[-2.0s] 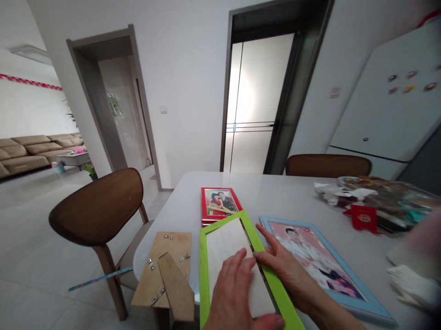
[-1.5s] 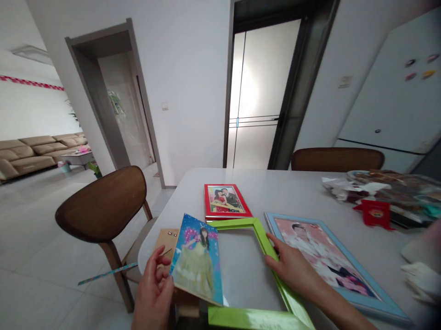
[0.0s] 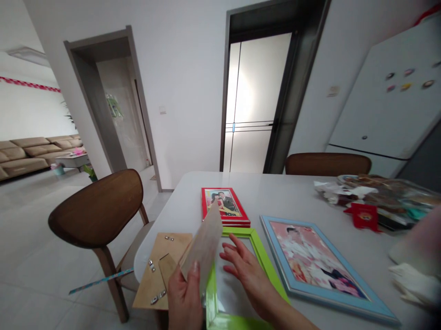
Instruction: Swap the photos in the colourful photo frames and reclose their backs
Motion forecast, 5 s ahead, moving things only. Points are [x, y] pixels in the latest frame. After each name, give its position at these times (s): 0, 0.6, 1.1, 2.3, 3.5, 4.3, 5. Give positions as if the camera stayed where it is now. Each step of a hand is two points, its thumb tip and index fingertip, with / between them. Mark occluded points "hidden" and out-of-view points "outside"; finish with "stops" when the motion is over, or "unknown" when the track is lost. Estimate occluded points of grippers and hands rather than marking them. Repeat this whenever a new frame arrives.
photo of a woman in a pale gown: [203, 249] [246, 275] [240, 270] hidden hidden hidden hidden
brown backing board with stand: [164, 270] [164, 270] [164, 270] [239, 274] [243, 271] stops
left hand: [200, 261]/[202, 248] [224, 305]/[224, 270] [229, 312]/[235, 282] [225, 310]/[227, 282] outside/[233, 290] outside/[233, 292] outside/[233, 302]
right hand: [227, 244]/[226, 233] [260, 255]/[251, 237] [253, 254]/[248, 239] [269, 310]/[253, 283] [262, 267]/[254, 262] [258, 326]/[239, 309] [229, 275]/[220, 272]

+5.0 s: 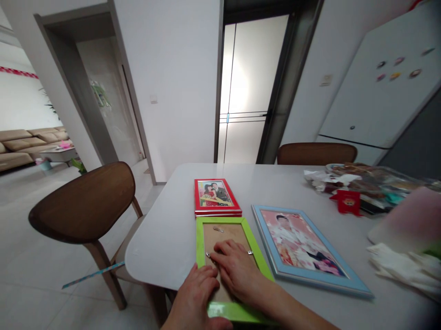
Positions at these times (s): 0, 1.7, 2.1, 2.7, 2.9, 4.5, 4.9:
lime green photo frame: [231, 264] hidden hidden [303, 237] [299, 239] [304, 243] [304, 243]
larger red photo frame: [216, 194] [216, 194] [216, 194] [216, 194] [216, 194] [222, 269] [222, 267]
right hand: [219, 264]/[211, 261] [266, 236]/[257, 233] unknown

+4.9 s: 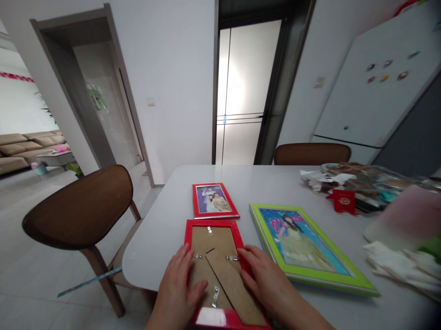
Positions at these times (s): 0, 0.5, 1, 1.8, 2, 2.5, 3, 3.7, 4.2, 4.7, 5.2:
larger red photo frame: [220, 270] [220, 270] [221, 270] [221, 268] [221, 269] [221, 269] [227, 270] [229, 261] [229, 259] [228, 265] [225, 270]
photo of a couple in red dress and dark suit: [214, 195] [214, 195] [214, 195] [214, 195] [214, 195] [214, 195] [214, 195] [229, 258] [222, 252] [179, 257] [182, 266]
brown backing board with stand: [220, 267] [220, 266] [219, 265] [219, 265] [219, 265] [219, 265] [187, 254] [169, 262] [145, 258] stops
left hand: [200, 283]/[195, 254] [191, 274]/[190, 250] [193, 273]/[191, 250] [193, 272]/[191, 249] [193, 272]/[192, 248] [195, 271]/[192, 248] [169, 249]/[172, 251] [158, 260]/[155, 241] [237, 307]/[222, 252] [162, 272]/[155, 248] [157, 288]/[155, 269]
right hand: [243, 267]/[234, 253] [235, 250]/[229, 254] [197, 254]/[196, 258] [214, 256]/[204, 246] [230, 299]/[215, 294] [229, 277]/[220, 259] [228, 255]/[224, 239] [247, 241]/[245, 216] [241, 238]/[242, 211] [249, 252]/[238, 232] [239, 255]/[233, 238]

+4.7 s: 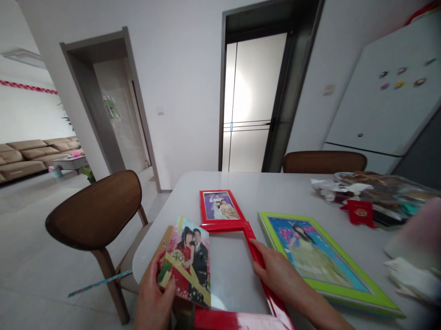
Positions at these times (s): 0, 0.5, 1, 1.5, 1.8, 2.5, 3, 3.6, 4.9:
photo of a couple in red dress and dark suit: [189, 262] [191, 272] [198, 260] [226, 265] [240, 278] [234, 273] [235, 273] [235, 273] hidden
brown backing board with stand: [165, 249] [165, 249] [165, 249] [165, 249] [165, 249] [165, 249] [173, 262] [227, 271] [234, 270]
left hand: [173, 274]/[166, 251] [167, 291]/[165, 272] [190, 295]/[201, 261] [203, 267]/[200, 251] [212, 294]/[211, 268] [216, 327]/[217, 284] [152, 293]/[158, 266] [216, 307]/[209, 277] outside/[220, 298]
right hand: [259, 261]/[248, 240] [249, 264]/[243, 245] [207, 247]/[212, 225] [247, 252]/[240, 235] [256, 259]/[244, 241] [246, 257]/[246, 246] [167, 313]/[172, 273] [259, 314]/[240, 267] [255, 266]/[243, 251]

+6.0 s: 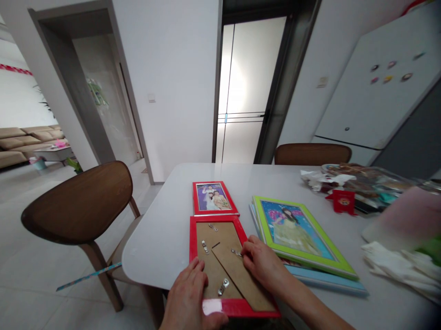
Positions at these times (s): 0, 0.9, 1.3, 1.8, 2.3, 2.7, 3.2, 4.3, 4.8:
left hand: [218, 322]/[210, 286] [220, 325]/[211, 296] [218, 325]/[211, 297] [217, 325]/[211, 298] [218, 323]/[211, 299] [219, 329]/[211, 294] [219, 329]/[212, 295] outside/[211, 293] [220, 300]/[219, 290]
right hand: [247, 253]/[243, 259] [244, 249]/[241, 255] [247, 251]/[241, 253] [230, 282]/[224, 285] [233, 298]/[219, 299] [204, 250]/[201, 255] [201, 251]/[204, 260] [213, 221]/[216, 223] [252, 232]/[246, 231]

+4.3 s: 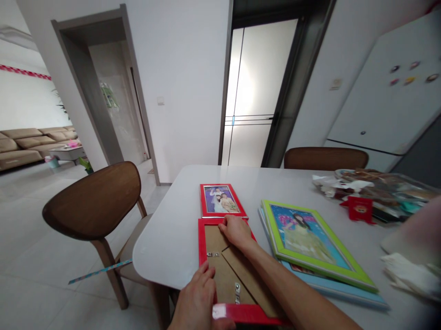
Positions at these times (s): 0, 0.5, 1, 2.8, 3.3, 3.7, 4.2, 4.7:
larger red photo frame: [234, 267] [235, 259] [264, 228] [310, 224] stops
photo of a couple in red dress and dark suit: hidden hidden [270, 228] [310, 223] stops
smaller red frame with purple wedding photo: [221, 200] [221, 200] [221, 200] [226, 202] [221, 219] [215, 239] [216, 251] [221, 253]
left hand: outside/[221, 295] [230, 303]/[229, 293] [276, 250]/[246, 219] [234, 235]/[228, 217] unknown
right hand: [222, 223]/[224, 226] [264, 236]/[257, 234] [288, 242]/[265, 234] [291, 242]/[283, 225] unknown

